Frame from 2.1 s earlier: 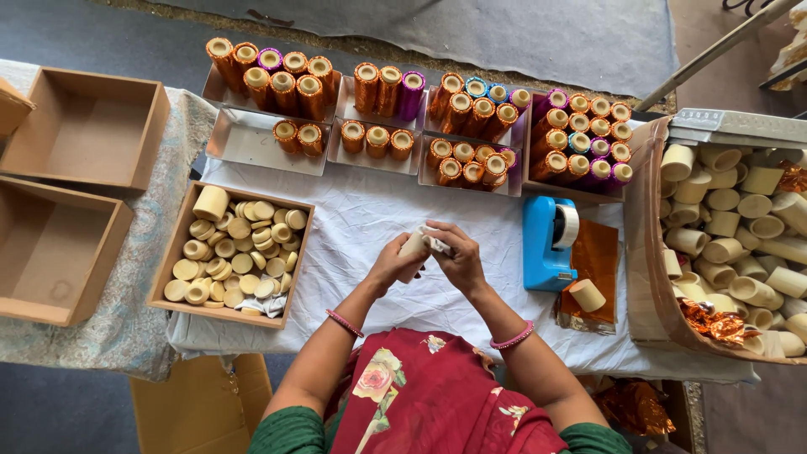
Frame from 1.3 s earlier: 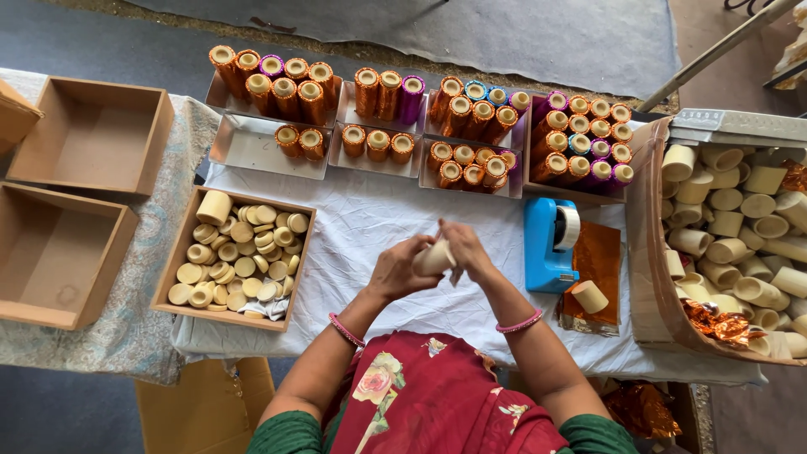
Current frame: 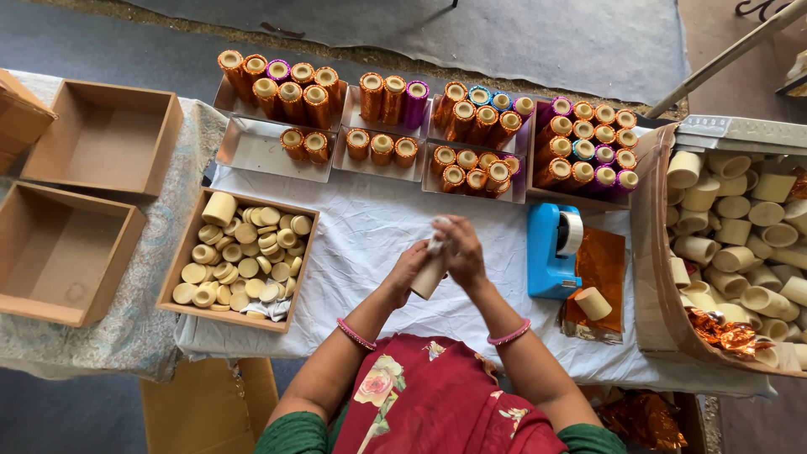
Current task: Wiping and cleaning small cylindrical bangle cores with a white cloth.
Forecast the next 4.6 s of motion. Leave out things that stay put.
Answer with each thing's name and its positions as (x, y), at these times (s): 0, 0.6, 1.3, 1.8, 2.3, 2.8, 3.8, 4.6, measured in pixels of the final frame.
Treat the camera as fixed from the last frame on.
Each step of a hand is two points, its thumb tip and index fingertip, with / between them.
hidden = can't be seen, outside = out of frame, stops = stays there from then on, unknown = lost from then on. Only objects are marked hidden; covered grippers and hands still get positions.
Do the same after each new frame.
white wiping cloth: (438, 240) (443, 227) (448, 238) (433, 237) (426, 239) (418, 241) (411, 241) (405, 265)
left hand: (432, 248)/(443, 243) (429, 243)/(438, 238) (422, 245)/(430, 235) (424, 244)/(436, 241) (415, 248)/(428, 250) (409, 254)/(426, 259) (398, 246)/(417, 246) (404, 243)/(426, 246)
right hand: (439, 234)/(435, 224) (448, 220)/(437, 224) (449, 222)/(450, 230) (432, 228)/(432, 225) (411, 263)/(412, 246) (397, 284)/(394, 260) (394, 281)/(395, 260) (398, 276)/(396, 253)

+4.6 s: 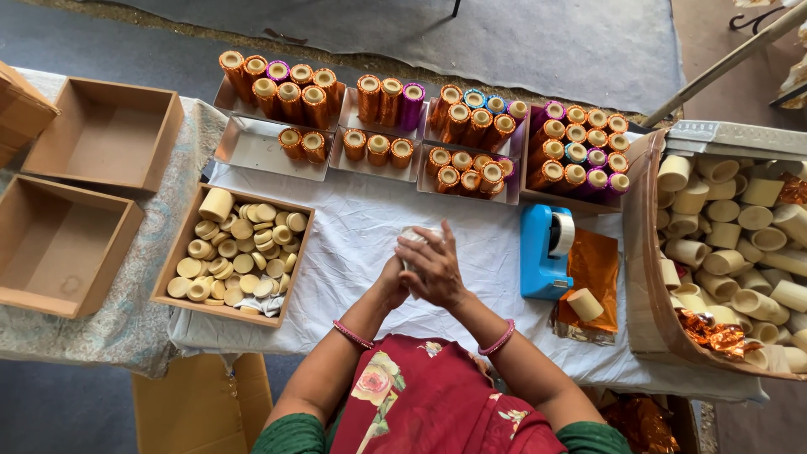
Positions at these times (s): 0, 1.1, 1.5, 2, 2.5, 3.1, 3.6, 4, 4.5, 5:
cream cylindrical core: hidden (400, 250) (400, 241) (410, 251) (413, 243) (413, 246) (417, 248) (414, 249) stops
white wiping cloth: (406, 262) (418, 248) (421, 283) (436, 231) (431, 272) (438, 228) (439, 283) (444, 267) (440, 230) (419, 236)
left hand: (405, 242)/(427, 246) (386, 228)/(382, 237) (386, 226)/(372, 222) (402, 223)/(405, 238) (400, 225)/(398, 227) (396, 223)/(400, 235) (415, 256)/(399, 233) (406, 232)/(398, 230) (396, 230)/(399, 245) (410, 229)/(406, 236)
right hand: (399, 273)/(397, 250) (420, 260)/(416, 241) (422, 250)/(413, 245) (432, 256)/(426, 250) (438, 244)/(432, 232) (441, 242)/(435, 231) (435, 249)/(415, 261) (431, 258)/(426, 250) (412, 255)/(416, 232) (418, 233)/(426, 231)

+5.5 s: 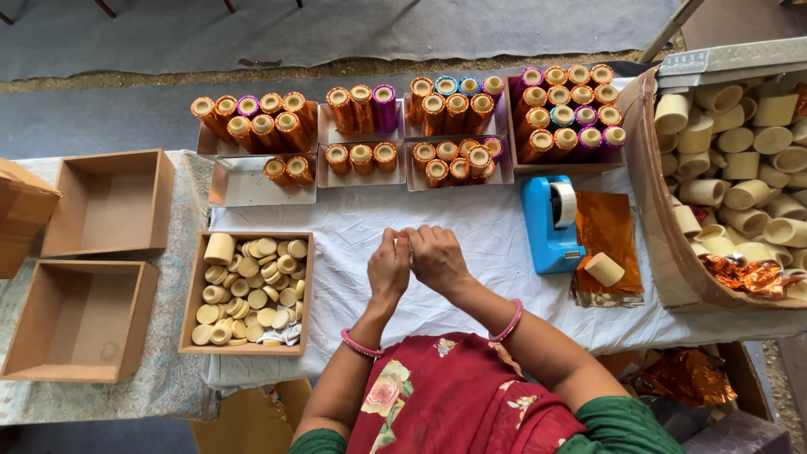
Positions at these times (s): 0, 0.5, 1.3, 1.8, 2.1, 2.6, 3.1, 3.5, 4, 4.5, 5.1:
cream cylindrical core: (412, 255) (417, 257) (426, 263) (431, 265) (430, 254) hidden hidden hidden hidden (437, 255) (435, 249)
white wiping cloth: (425, 260) (435, 284) (405, 245) (420, 253) (439, 233) (416, 244) (411, 255) (409, 253) (421, 239) (442, 252) (428, 246)
left hand: (402, 233)/(401, 239) (418, 248)/(400, 240) (426, 253)/(425, 238) (430, 271)/(431, 255) (429, 271)/(432, 243) (436, 265)/(432, 248) (432, 258)/(425, 243) (431, 258)/(424, 242) (429, 246)/(425, 230) (431, 263)/(431, 251) (432, 257)/(435, 224)
right hand: (411, 248)/(409, 231) (432, 237)/(411, 256) (408, 263)/(406, 248) (415, 231)/(420, 245) (436, 215)/(427, 214) (411, 233)/(418, 230) (417, 261)/(407, 243) (410, 239)/(421, 231) (417, 244)/(426, 228) (433, 232)/(437, 244) (426, 249)/(425, 238)

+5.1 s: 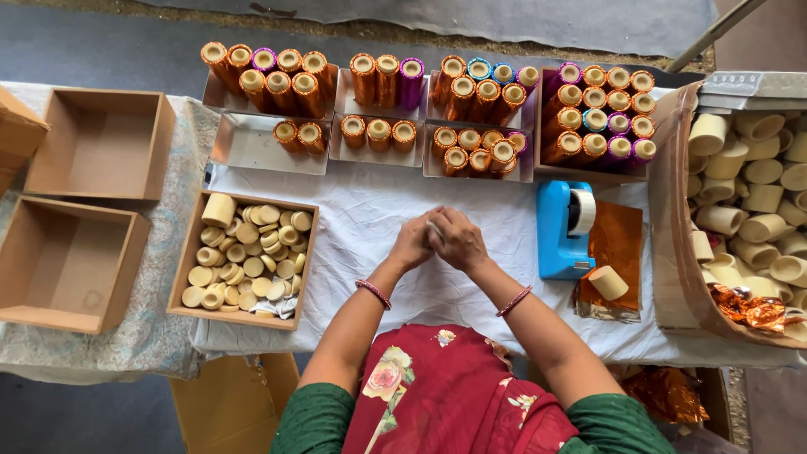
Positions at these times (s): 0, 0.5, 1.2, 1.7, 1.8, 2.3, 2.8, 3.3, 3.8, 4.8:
white wiping cloth: (434, 228) (451, 213) (438, 224) (433, 234) (444, 231) (425, 238) (434, 256) (430, 243) (460, 224) (454, 228)
left hand: (434, 239)/(442, 207) (432, 241)/(444, 210) (433, 244)/(439, 221) (429, 244)/(437, 224) (429, 244)/(438, 228) (436, 241)/(433, 228) (435, 244)/(436, 223) (437, 236)/(437, 217) (430, 243)/(438, 224) (432, 243)/(439, 225)
right hand: (431, 231)/(432, 219) (452, 225)/(449, 217) (443, 216)/(445, 216) (437, 212)/(442, 208) (441, 209)/(445, 212) (426, 220)/(428, 213) (446, 231)/(442, 223) (426, 220)/(427, 212) (464, 194)/(469, 194) (454, 200)/(456, 210)

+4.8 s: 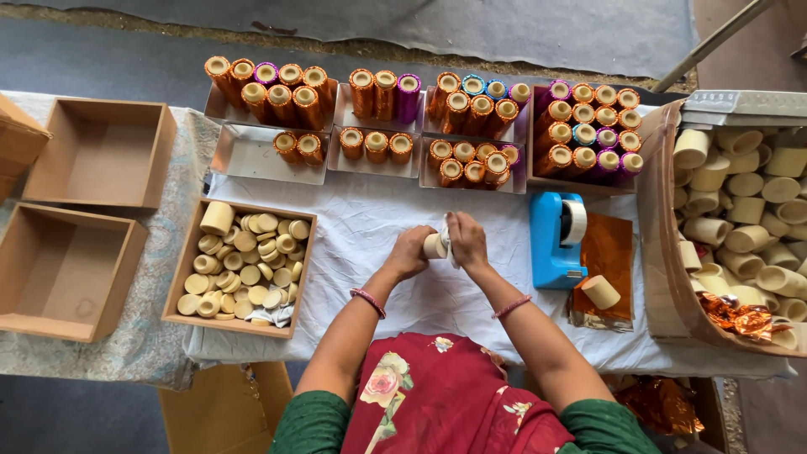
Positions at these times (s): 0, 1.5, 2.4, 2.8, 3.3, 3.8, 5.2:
cream cylindrical core: (434, 246) (435, 246) (423, 206) (427, 253) (420, 261) hidden (399, 235)
white wiping cloth: (449, 241) (447, 240) (417, 230) (440, 215) (417, 230) (400, 244) (417, 238)
left hand: (427, 256)/(435, 238) (427, 256)/(436, 236) (410, 205)/(418, 197) (433, 238)/(440, 233) (416, 233)/(431, 237) (408, 235)/(424, 237) (407, 224)/(398, 233)
right hand: (450, 214)/(451, 224) (443, 213)/(443, 225) (415, 239)/(423, 208) (440, 204)/(441, 212) (414, 238)/(415, 226) (398, 262)/(393, 237) (431, 253)/(417, 238)

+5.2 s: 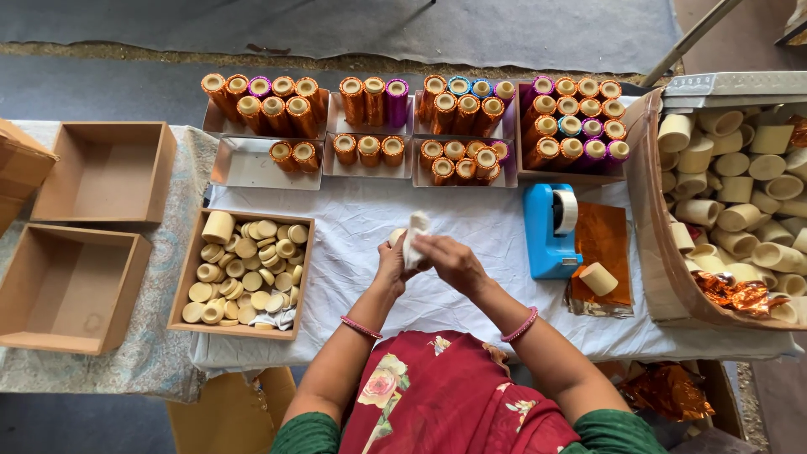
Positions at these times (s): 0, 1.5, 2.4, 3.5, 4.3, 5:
cream cylindrical core: (398, 240) (427, 276) hidden (433, 238) hidden hidden
white wiping cloth: (415, 240) (416, 257) (433, 222) (444, 207) (423, 244) (429, 229)
left hand: (406, 229)/(397, 239) (410, 231)/(408, 244) (423, 238)/(424, 205) (427, 248)/(431, 230) (441, 251)/(438, 229) (442, 245)/(442, 234)
right hand: (430, 254)/(415, 240) (407, 269)/(401, 257) (423, 241)/(439, 209) (446, 229)/(437, 212) (428, 233)/(428, 223) (423, 228)/(425, 227)

